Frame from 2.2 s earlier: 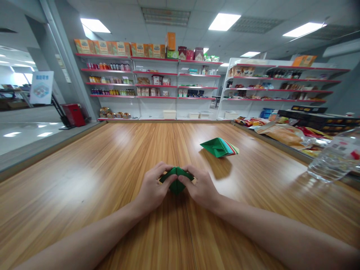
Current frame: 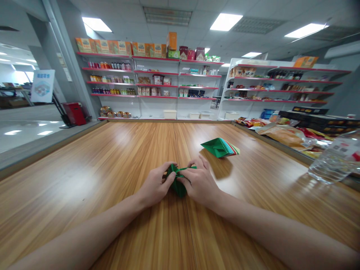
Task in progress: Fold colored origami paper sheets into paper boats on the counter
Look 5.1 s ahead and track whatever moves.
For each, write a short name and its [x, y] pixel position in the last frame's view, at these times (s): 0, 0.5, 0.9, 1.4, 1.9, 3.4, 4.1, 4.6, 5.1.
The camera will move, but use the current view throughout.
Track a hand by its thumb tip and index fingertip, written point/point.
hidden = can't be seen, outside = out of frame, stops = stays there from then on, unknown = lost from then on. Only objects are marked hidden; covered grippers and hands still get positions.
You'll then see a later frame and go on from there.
green paper boat: [178, 182] [179, 185] [179, 182] [172, 178] [172, 165] [177, 179] [178, 178] [171, 184] [164, 188]
left hand: [176, 174]/[180, 167] [181, 178]/[180, 173] [175, 170]/[173, 172] [163, 159]/[162, 160] [168, 163]/[173, 163] [176, 165]/[179, 172] [180, 167]/[180, 172] [176, 164]/[173, 174] [169, 158]/[165, 175]
right hand: [180, 179]/[179, 180] [181, 174]/[181, 178] [183, 166]/[183, 163] [181, 172]/[182, 185] [184, 172]/[180, 175] [172, 185]/[170, 179] [180, 182]/[175, 180] [178, 177]/[171, 174] [223, 149]/[224, 148]

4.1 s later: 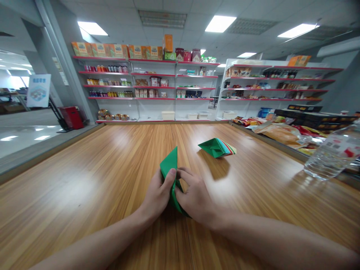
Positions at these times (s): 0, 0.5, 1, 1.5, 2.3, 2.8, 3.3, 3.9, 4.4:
green paper boat: [173, 181] [167, 186] [159, 191] [162, 185] [154, 178] [158, 181] [160, 181] [159, 178] [158, 178]
stack of multicolored paper boats: [217, 148] [217, 148] [214, 147] [207, 158] [179, 174] [180, 175] [182, 174] stops
left hand: [175, 169]/[175, 174] [171, 166]/[169, 176] [164, 160]/[160, 178] [162, 159]/[161, 175] [152, 156]/[155, 169] [160, 159]/[159, 168] [163, 162]/[165, 161] [157, 158]/[158, 160] [157, 160]/[158, 159]
right hand: [175, 184]/[170, 182] [173, 179]/[166, 176] [218, 150]/[220, 148] [221, 161]/[209, 154] [182, 167]/[177, 166] [181, 168]/[177, 165] [182, 167]/[178, 164] [185, 166]/[179, 163] [186, 165]/[179, 163]

